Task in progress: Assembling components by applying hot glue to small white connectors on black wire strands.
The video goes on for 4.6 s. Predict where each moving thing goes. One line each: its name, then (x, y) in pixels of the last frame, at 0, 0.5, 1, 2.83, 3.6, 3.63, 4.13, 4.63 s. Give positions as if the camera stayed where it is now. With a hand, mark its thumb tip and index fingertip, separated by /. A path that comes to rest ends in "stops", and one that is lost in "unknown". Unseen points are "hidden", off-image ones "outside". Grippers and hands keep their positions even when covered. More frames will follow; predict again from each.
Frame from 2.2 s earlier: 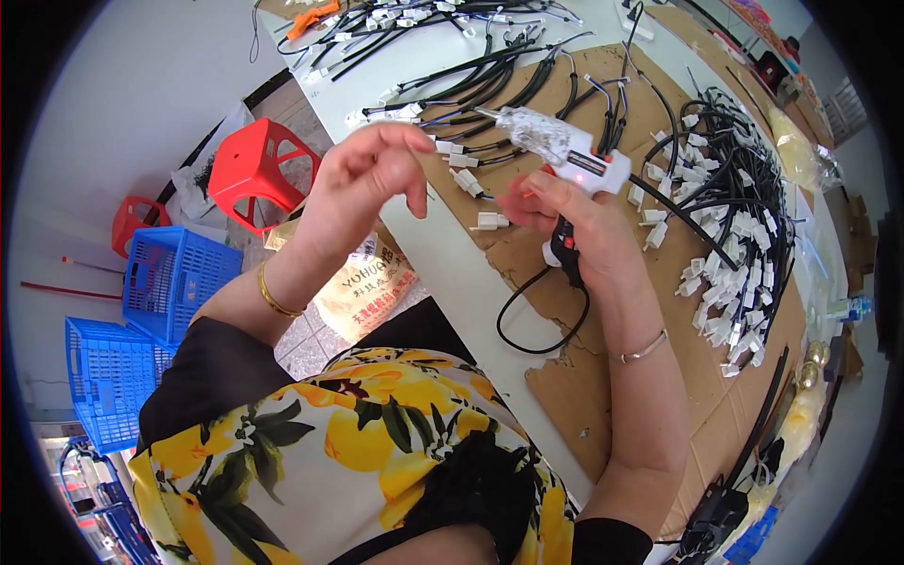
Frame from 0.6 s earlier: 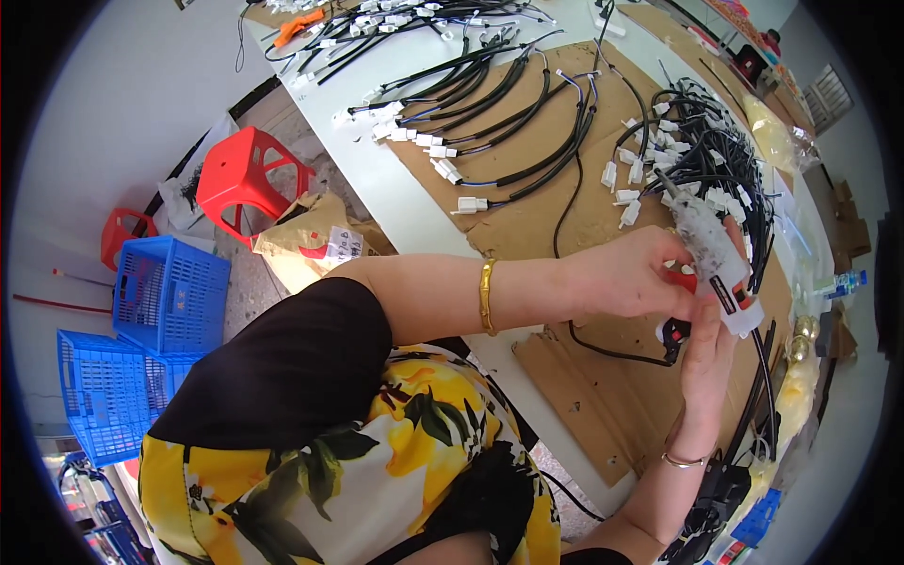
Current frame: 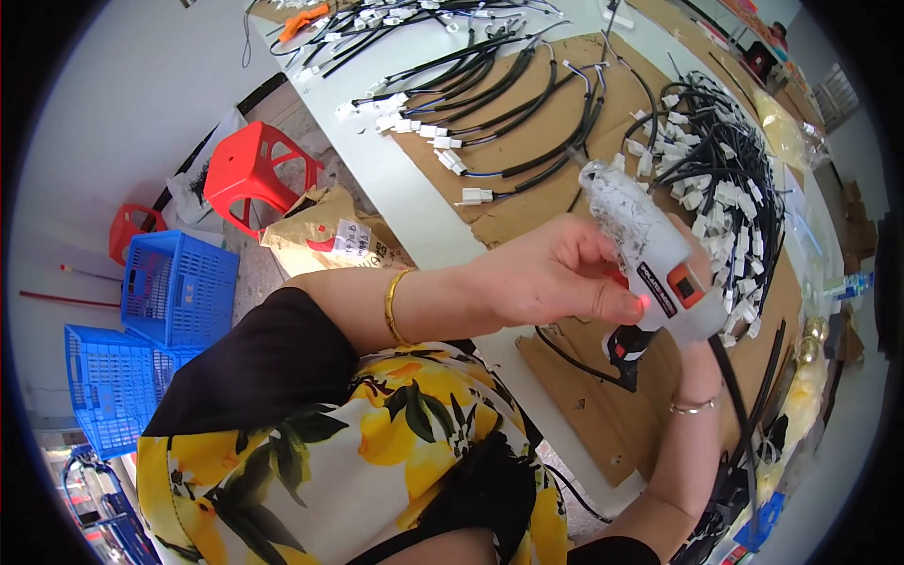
white hot glue gun: (653, 261) (652, 252) (645, 229) (664, 201) (675, 172) (682, 173) (759, 240) (776, 350)
left hand: (641, 310)/(658, 296) (619, 304)/(635, 290) (623, 286)/(602, 287) (634, 190)/(668, 233) (656, 181)/(665, 201) (663, 191)/(670, 207) (723, 259)/(717, 250) (669, 145)/(665, 139)
right hand: (640, 252)/(636, 227) (515, 210)/(476, 176) (503, 198)/(471, 175) (677, 275)/(687, 267) (696, 294)/(683, 282) (693, 288)/(681, 277) (707, 276)/(710, 259) (731, 360)/(745, 335)

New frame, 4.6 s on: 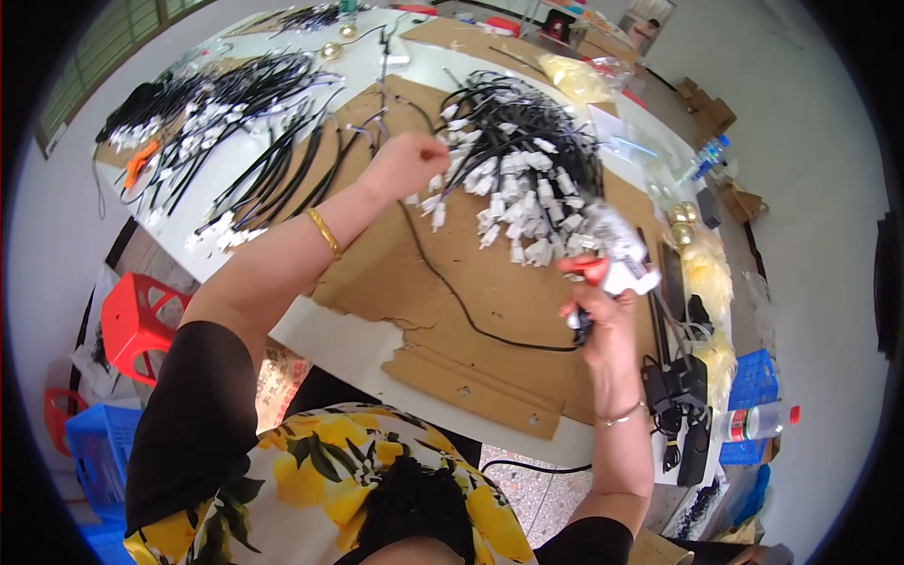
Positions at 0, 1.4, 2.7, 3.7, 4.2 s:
white hot glue gun: (619, 257) (622, 267) (623, 192) (595, 198) (568, 270)
black wire with white connector: hidden (539, 167) (538, 209) (504, 165) (501, 167)
left hand: (451, 155)/(449, 151) (511, 193)/(516, 194) (500, 282)/(502, 270) (480, 236)/(494, 219) (475, 236)/(485, 219)
right hand: (580, 289)/(582, 263) (584, 288)/(579, 263) (596, 227)/(581, 180) (590, 226)/(562, 202) (544, 306)/(534, 287)

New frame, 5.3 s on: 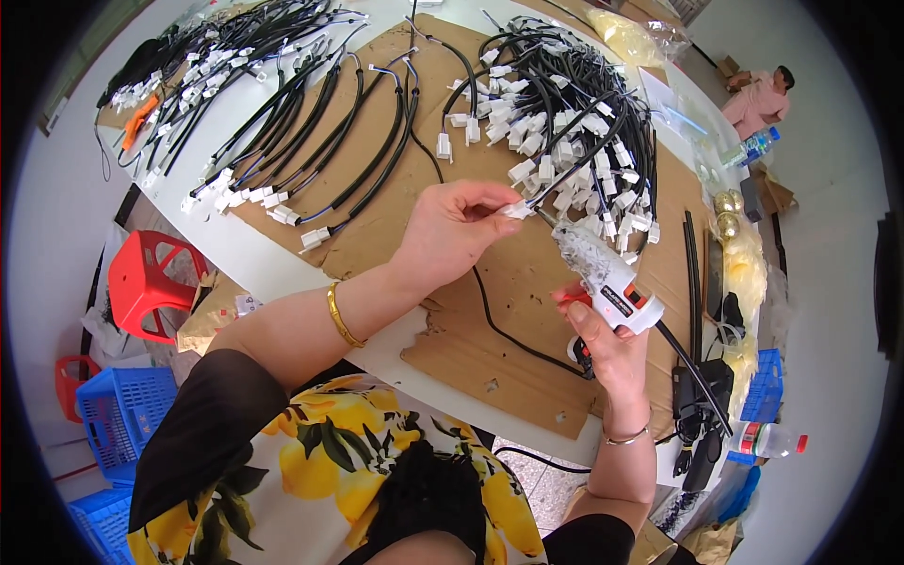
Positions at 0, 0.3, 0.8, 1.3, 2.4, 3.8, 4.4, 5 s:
black wire with white connector: (590, 155) (590, 157) (587, 158) (589, 157) (596, 156) (585, 145) (592, 152) (605, 176)
right hand: (572, 307)/(578, 277) (573, 304)/(577, 273) (564, 305)/(573, 286) (566, 303)/(574, 290) (575, 297)/(583, 284) (583, 292)/(589, 279) (578, 297)/(585, 283) (576, 298)/(583, 284)

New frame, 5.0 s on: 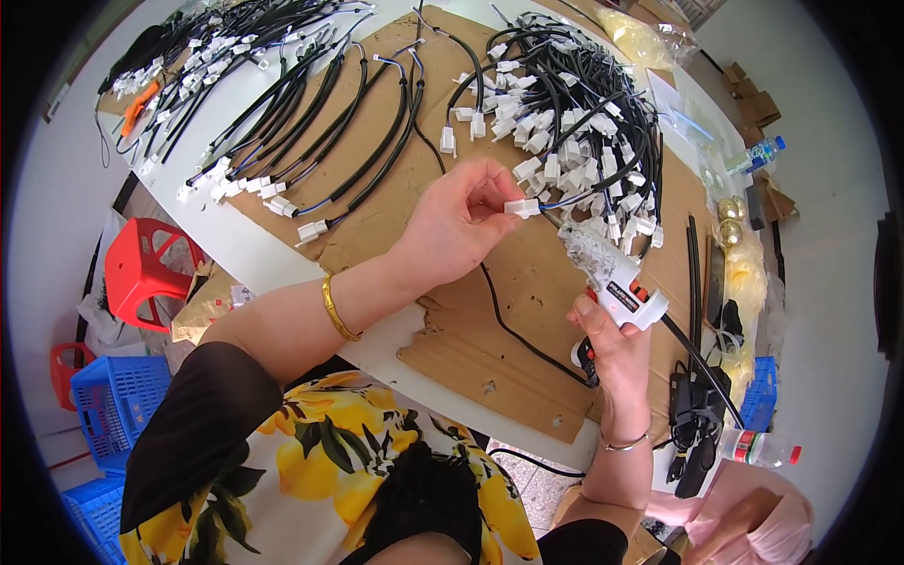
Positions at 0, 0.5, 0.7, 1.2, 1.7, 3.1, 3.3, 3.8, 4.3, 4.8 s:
white hot glue gun: (616, 281) (615, 282) (614, 284) (613, 284) (614, 282) (611, 290) (606, 292) (606, 295) (599, 297) (578, 301)
black wire with white connector: (613, 178) (615, 179) (615, 180) (616, 184) (617, 184) (619, 185) (623, 194) stops
left hand: (513, 221)/(507, 195) (510, 218)/(502, 192) (507, 217)/(501, 192) (507, 217)/(503, 198) (507, 214)/(509, 199) (510, 216)/(514, 218) (509, 217)/(514, 218) (508, 213)/(515, 211) (512, 218)/(520, 216) (510, 221)/(518, 219)
right hand: (578, 302)/(586, 287) (576, 303)/(585, 295) (576, 303)/(585, 298) (573, 304)/(586, 295) (575, 303)/(584, 293) (575, 308)/(587, 299) (569, 309)/(581, 302) (569, 310)/(581, 307) (569, 308)/(579, 304) (572, 309)/(593, 313)

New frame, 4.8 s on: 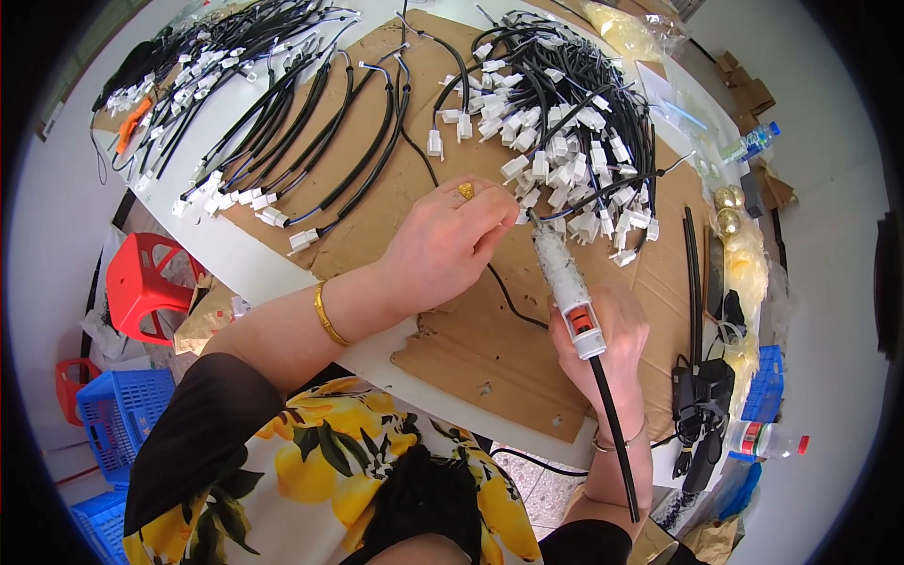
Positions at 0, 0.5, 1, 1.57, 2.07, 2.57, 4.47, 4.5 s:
white hot glue gun: (571, 297) (569, 297) (570, 291) (578, 293) (591, 287) stops
left hand: (497, 219)/(503, 217) (497, 219)/(503, 216) (499, 215)/(503, 212) (490, 211)/(484, 202) (496, 206)/(479, 182) (492, 195)/(481, 188) (488, 196)/(497, 191) (488, 197)/(497, 192)
right hand: (565, 306)/(586, 308) (565, 306)/(585, 306) (566, 305)/(586, 304) (563, 312)/(586, 304) (559, 307)/(581, 309) (562, 305)/(575, 302) (559, 299)/(567, 287) (559, 299)/(568, 286)

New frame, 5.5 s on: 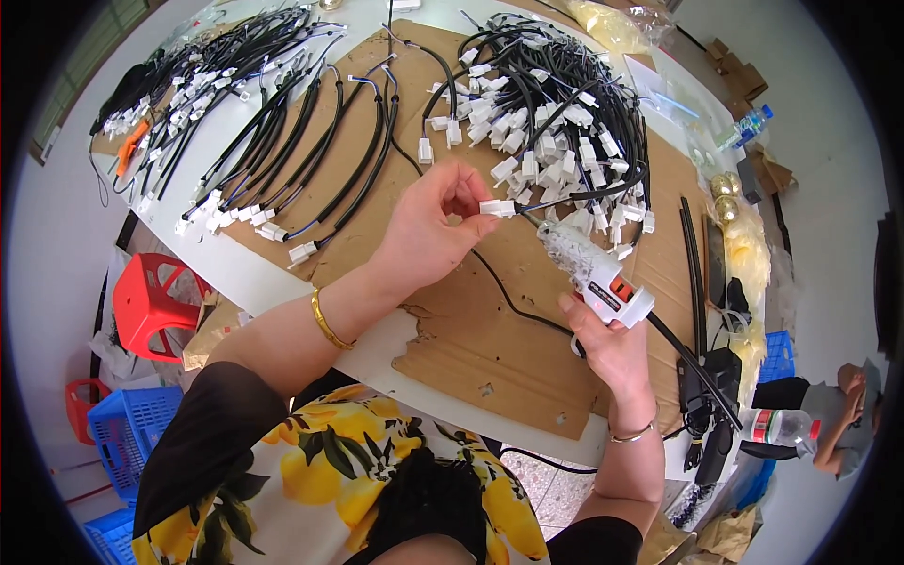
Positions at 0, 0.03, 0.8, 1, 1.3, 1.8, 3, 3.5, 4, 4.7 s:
white hot glue gun: (600, 280) (600, 280) (594, 281) (595, 281) (598, 279) (594, 279) (684, 272) (673, 281) (632, 272) (582, 250)
black wire with white connector: (596, 194) (596, 194) (599, 196) (598, 195) (600, 202) (597, 202) outside outside (226, 77) (216, 121)
left hand: (492, 223)/(479, 196) (492, 224)/(479, 196) (486, 222)/(481, 205) (485, 222)/(480, 205) (485, 227)/(480, 210) (489, 220)/(478, 197) (487, 27)/(484, 28) unknown
right hand: (561, 304)/(572, 294) (561, 304)/(571, 295) (557, 304)/(569, 296) (557, 303)/(569, 295) (560, 299)/(572, 295) (557, 300)/(569, 296) (651, 284)/(649, 272) (645, 302)/(640, 299) (602, 291)/(601, 292) (555, 271)/(555, 275)

